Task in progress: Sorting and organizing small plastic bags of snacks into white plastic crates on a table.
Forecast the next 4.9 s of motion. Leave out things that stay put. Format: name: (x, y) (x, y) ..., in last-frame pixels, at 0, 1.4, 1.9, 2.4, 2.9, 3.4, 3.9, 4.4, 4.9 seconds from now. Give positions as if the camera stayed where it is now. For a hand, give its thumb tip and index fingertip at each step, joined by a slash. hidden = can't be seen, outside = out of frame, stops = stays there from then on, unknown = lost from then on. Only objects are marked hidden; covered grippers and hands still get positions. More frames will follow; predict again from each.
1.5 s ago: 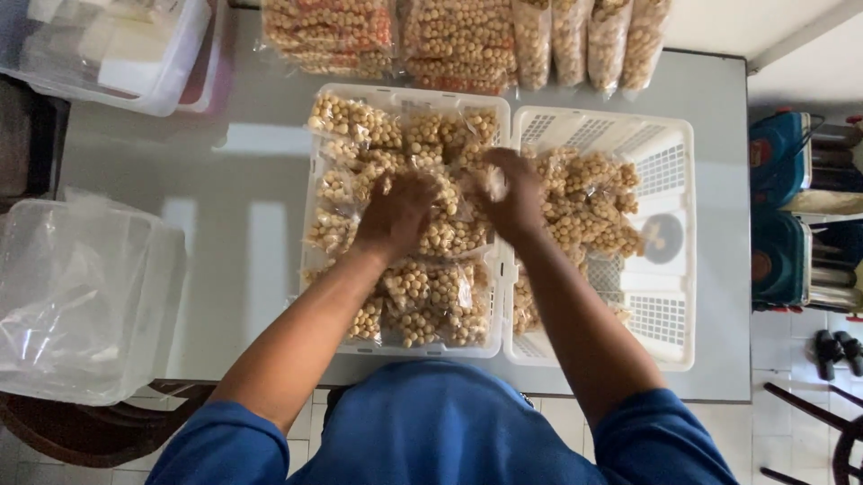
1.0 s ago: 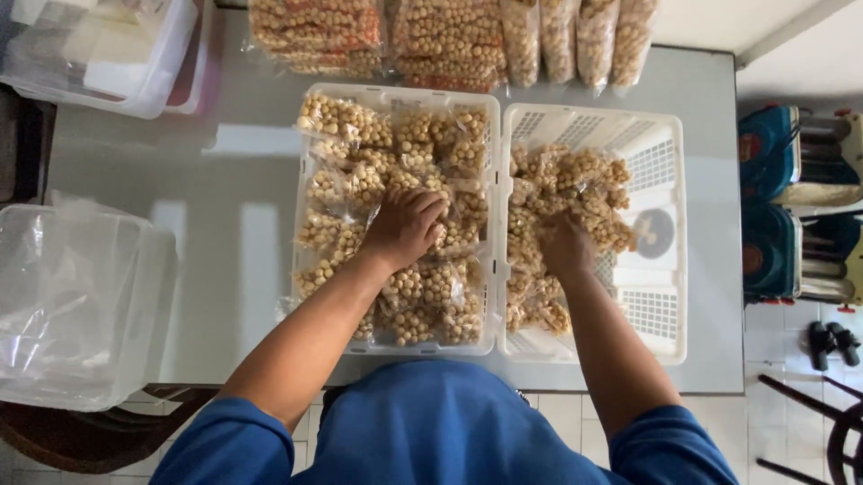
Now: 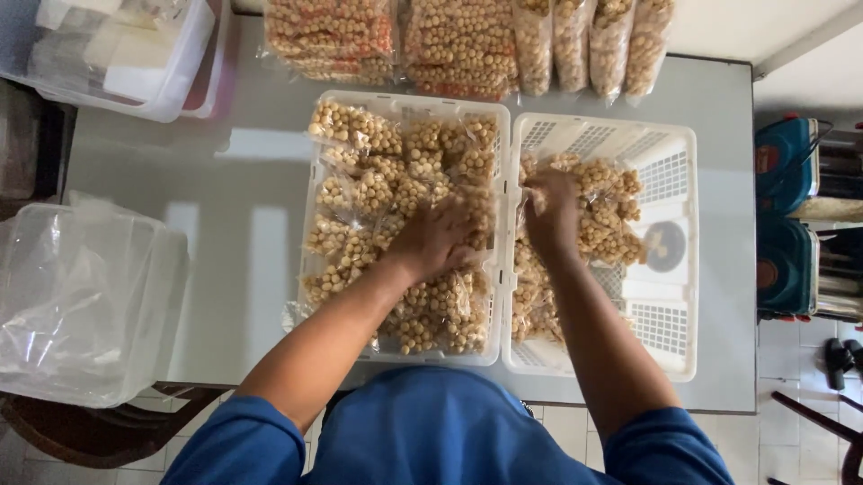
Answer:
bunch of small snack bags: hidden (534, 212) (577, 215) (494, 228) (500, 230) (487, 236) (492, 244) (495, 181) (470, 161)
small clear bag of round snacks: hidden hidden hidden (409, 181) (346, 146) stops
small clear bag of round snacks: hidden hidden hidden hidden hidden (449, 202) (386, 164) (389, 152) hidden
small clear bag of round snacks: hidden hidden hidden hidden hidden hidden hidden (469, 212) (419, 174)
left hand: (474, 243)/(482, 216) (392, 230)/(377, 187) (463, 238)/(456, 195) (402, 178)/(398, 178) (341, 146)/(326, 124) (445, 230)/(440, 214) (393, 162)/(379, 166) (488, 243)/(478, 222) (410, 182)/(407, 164)
right hand: (529, 195)/(526, 183) (517, 219)/(538, 198) (567, 217)/(585, 191) (470, 238)/(473, 212) (486, 217)/(486, 193) (481, 209)/(462, 195) (488, 198)/(484, 220) (490, 172)/(497, 172) (476, 156)/(483, 138)

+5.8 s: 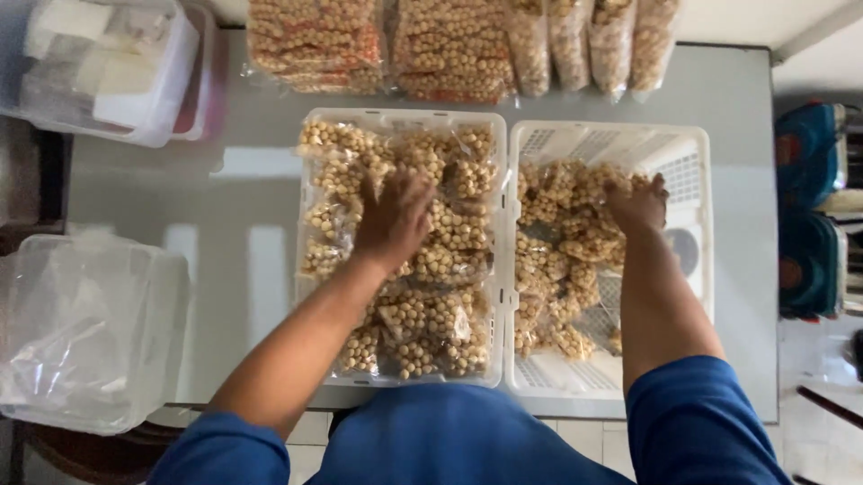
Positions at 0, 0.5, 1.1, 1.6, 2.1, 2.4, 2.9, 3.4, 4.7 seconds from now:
small clear bag of round snacks: hidden hidden (576, 184) (547, 202) (434, 242) (330, 160) (329, 120) stops
small clear bag of round snacks: hidden hidden hidden hidden hidden hidden (367, 154) (370, 126) (374, 145)
left hand: (428, 210)/(431, 184) (418, 217)/(409, 168) (387, 163)/(359, 124) (483, 248)/(478, 216) (434, 277)/(422, 246) (352, 170)/(330, 182) (379, 159)/(359, 152) (372, 151)/(359, 140) (364, 150)/(352, 152)
right hand: (603, 180)/(657, 177) (567, 193)/(604, 177) (553, 195)/(572, 194) (536, 225)/(536, 217) (426, 274)/(444, 276) (425, 258)/(427, 252) (448, 200)/(445, 194) (447, 186)/(450, 180) (473, 134)/(480, 118)

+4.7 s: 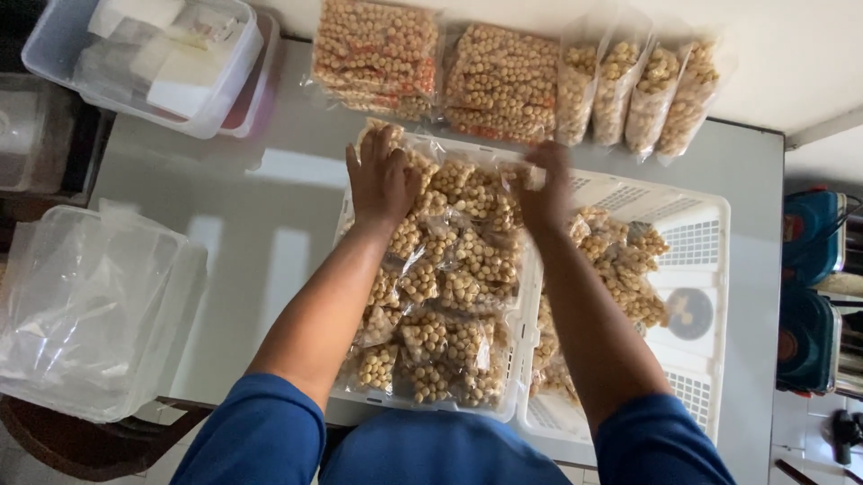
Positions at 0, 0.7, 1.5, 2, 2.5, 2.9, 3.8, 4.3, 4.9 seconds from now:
small clear bag of round snacks: hidden hidden hidden (563, 225) (568, 184) (527, 167) hidden hidden hidden
left hand: (410, 172)/(399, 172) (490, 245)/(484, 233) (505, 212)/(491, 188) (519, 221)/(511, 183) (479, 230)/(470, 188) (440, 277)/(433, 230) (428, 294)/(402, 245) (429, 379)/(430, 333) (425, 378)/(424, 333)
right hand: (517, 173)/(527, 159) (586, 218)/(607, 215) (553, 239)/(560, 217) (556, 217)/(557, 222) (585, 185)/(582, 183) (545, 170)/(547, 157) (557, 303)/(590, 278) (516, 397)/(550, 330) (548, 339)/(566, 316)

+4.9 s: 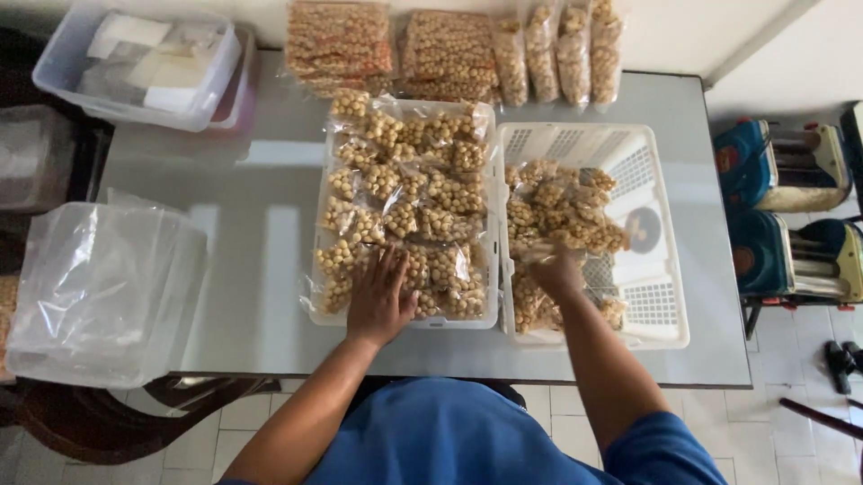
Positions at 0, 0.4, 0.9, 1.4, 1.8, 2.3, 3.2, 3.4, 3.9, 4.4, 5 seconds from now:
small clear bag of round snacks: hidden hidden (389, 293) (334, 257) (325, 286) stops
small clear bag of round snacks: (537, 256) (559, 255) (465, 290) (441, 294) (411, 307) (368, 289) hidden hidden hidden hidden hidden
small clear bag of round snacks: hidden hidden hidden hidden hidden hidden hidden (526, 278) (563, 270) (474, 283) (433, 294)
left hand: (416, 291)/(409, 250) (437, 312)/(441, 268) (399, 304)/(388, 288) (338, 285)/(343, 256) (403, 317)/(404, 301) (366, 292)/(371, 264) (398, 302)/(383, 308) (395, 295)/(382, 299) (409, 301)/(404, 299) (445, 311)/(449, 294) (444, 275)/(438, 275)
right hand: (526, 265)/(538, 244) (561, 264)/(566, 251) (460, 303)/(461, 281) (446, 300)/(430, 287) (427, 318)/(417, 306) (438, 314)/(429, 287) (525, 295)/(550, 256) (501, 295)/(521, 251) (554, 266)/(565, 268) (458, 288)/(460, 269) (530, 284)/(538, 277)

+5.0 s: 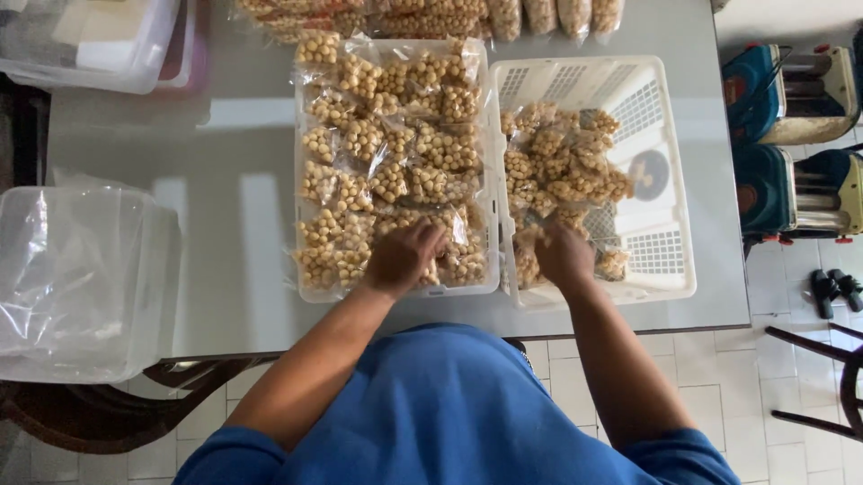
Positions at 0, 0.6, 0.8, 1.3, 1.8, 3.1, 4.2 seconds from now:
small clear bag of round snacks: hidden (483, 230) (492, 219) (484, 221) (422, 224) hidden hidden
small clear bag of round snacks: hidden hidden hidden hidden hidden (454, 241) (397, 225)
left hand: (441, 242)/(435, 242) (478, 267)/(461, 247) (463, 268)/(451, 268) (449, 252)/(451, 248) (432, 251)/(418, 241) (462, 274)/(453, 254) (405, 216)/(405, 189)
right hand: (531, 242)/(538, 234) (494, 241)/(495, 232) (507, 218)/(507, 217) (499, 217)/(511, 218) (486, 231)/(486, 225) (481, 250)/(473, 217) (495, 219)/(508, 189)

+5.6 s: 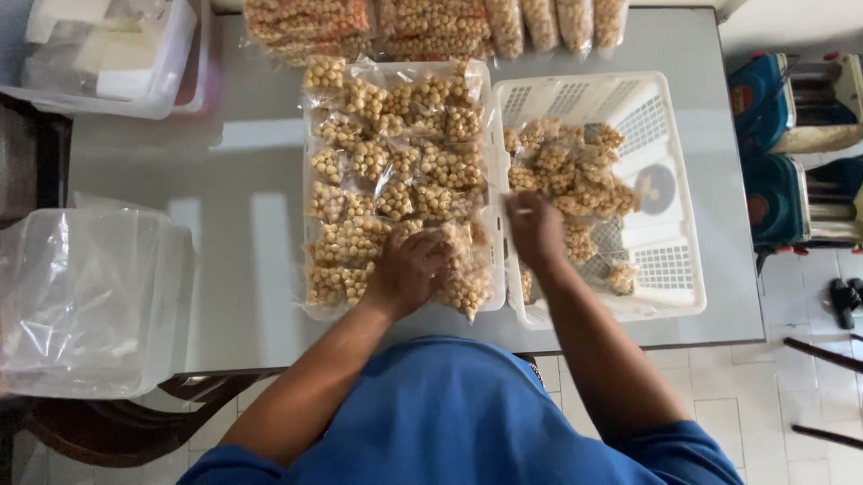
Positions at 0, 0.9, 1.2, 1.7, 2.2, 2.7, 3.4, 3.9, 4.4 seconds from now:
small clear bag of round snacks: hidden (488, 222) (464, 232) hidden hidden hidden hidden hidden hidden
small clear bag of round snacks: (620, 279) (620, 279) (620, 279) (620, 279) (612, 278) (587, 274) (554, 247) (565, 245) (469, 227)
left hand: (450, 271)/(446, 255) (443, 274)/(441, 242) (427, 256)/(422, 218) (419, 263)/(402, 219) (476, 295)/(480, 272) (482, 303)/(485, 261) (447, 297)/(450, 272) (445, 301)/(453, 281) (470, 268)/(454, 242)
right hand: (501, 197)/(504, 205) (500, 234)/(512, 210) (463, 244)/(472, 207) (435, 265)/(439, 222) (597, 271)/(619, 258) (585, 253)/(594, 256) (544, 244)/(562, 238) (559, 242)/(572, 234) (468, 224)/(479, 214)

